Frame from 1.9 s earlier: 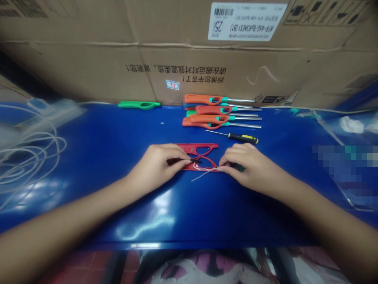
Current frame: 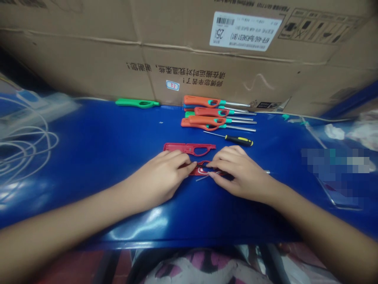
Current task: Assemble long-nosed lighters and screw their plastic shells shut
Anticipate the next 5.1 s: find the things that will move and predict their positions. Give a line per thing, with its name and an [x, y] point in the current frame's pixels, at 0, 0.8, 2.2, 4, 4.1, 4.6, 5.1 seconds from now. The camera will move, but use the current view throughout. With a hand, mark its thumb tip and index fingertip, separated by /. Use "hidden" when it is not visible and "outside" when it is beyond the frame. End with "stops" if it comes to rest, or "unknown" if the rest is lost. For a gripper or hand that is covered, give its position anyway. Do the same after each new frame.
left hand: [188, 174]/[196, 169] [192, 175]/[202, 166] [184, 175]/[202, 169] [183, 172]/[204, 168] stops
right hand: [210, 174]/[206, 172] [213, 176]/[204, 169] [214, 179]/[210, 178] [285, 117]/[289, 113] [286, 118]/[289, 114] [285, 117]/[287, 114] [284, 115]/[287, 112]

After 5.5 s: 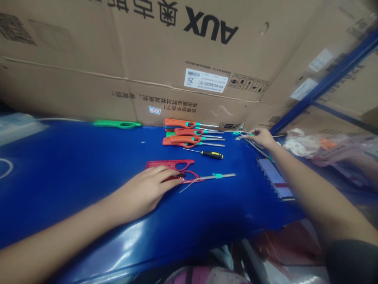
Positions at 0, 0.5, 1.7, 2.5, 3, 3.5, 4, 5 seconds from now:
teal plastic trigger: [251, 134] [253, 123] [185, 185] [185, 185] [191, 172] [188, 179] [186, 182] [184, 182]
left hand: [165, 186]/[186, 181] [165, 186]/[186, 181] [182, 190]/[182, 189] [181, 185]/[180, 189] [180, 189]/[182, 176] [177, 188]/[180, 182] [177, 189]/[181, 182] [176, 191]/[179, 184]
right hand: [245, 131]/[247, 129] [246, 114]/[244, 121] [185, 180]/[184, 175] [189, 190]/[180, 178] [197, 175]/[200, 177] [203, 178]/[198, 183] [198, 182]/[194, 187] [193, 184]/[195, 189]

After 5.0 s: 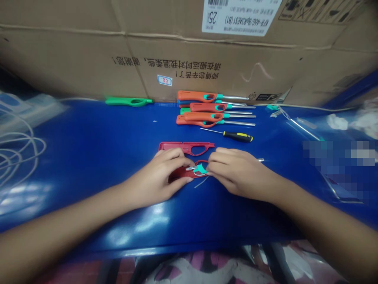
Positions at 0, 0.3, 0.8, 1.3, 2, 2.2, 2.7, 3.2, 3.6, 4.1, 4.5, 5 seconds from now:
small clear gas tank with valve: [276, 114] [276, 114] [276, 114] [276, 114] [276, 114] [276, 114] [276, 114] [276, 114] [276, 114] [270, 120] [266, 124] [220, 136]
left hand: [190, 177]/[194, 170] [191, 176]/[195, 170] [193, 179]/[203, 172] [192, 180]/[204, 171] [191, 180]/[204, 171] [192, 180]/[205, 170] [192, 178]/[203, 170] [192, 179]/[198, 176] [193, 178]/[195, 172] [184, 179]/[193, 169] [185, 177]/[192, 172] [192, 174]/[197, 151]
right hand: [211, 172]/[213, 177] [212, 172]/[212, 178] [213, 175]/[210, 178] [219, 173]/[218, 172] [219, 176]/[217, 177] [219, 176]/[216, 177] [219, 175]/[217, 177] [220, 176]/[217, 176] [235, 141]/[241, 147] [266, 119]/[265, 113] [270, 126]/[266, 123] [222, 141]/[220, 139]

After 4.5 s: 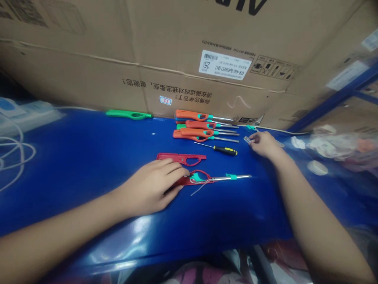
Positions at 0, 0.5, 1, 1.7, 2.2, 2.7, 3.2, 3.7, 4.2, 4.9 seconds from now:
small clear gas tank with valve: [248, 141] [213, 149] [197, 172] [181, 164] [186, 173] stops
left hand: [181, 185]/[187, 180] [188, 182]/[194, 161] [186, 180]/[190, 177] [180, 170]/[186, 164] [185, 180]/[195, 170] [186, 175]/[190, 177] [184, 174]/[191, 173] [186, 174]/[191, 171] stops
right hand: [251, 143]/[247, 141] [214, 153]/[212, 152] [197, 175]/[196, 171] [201, 195]/[197, 191] [199, 176]/[203, 177] stops

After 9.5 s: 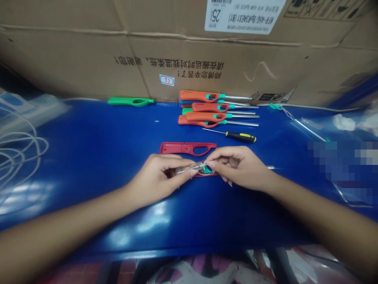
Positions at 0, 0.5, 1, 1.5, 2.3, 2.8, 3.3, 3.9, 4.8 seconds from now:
small clear gas tank with valve: [190, 168] [189, 169] [190, 169] [189, 167] [189, 168] [184, 174] stops
left hand: [197, 173]/[202, 169] [197, 173]/[202, 168] [197, 173]/[203, 170] [196, 171]/[201, 166] [196, 172]/[202, 169] [185, 177]/[190, 175] stops
right hand: [206, 165]/[206, 167] [203, 166]/[207, 169] [203, 168]/[209, 172] [206, 163]/[208, 166] [207, 164]/[207, 167] [207, 164]/[206, 167] [209, 174]/[199, 167] [208, 176]/[198, 168] [208, 178]/[198, 169]

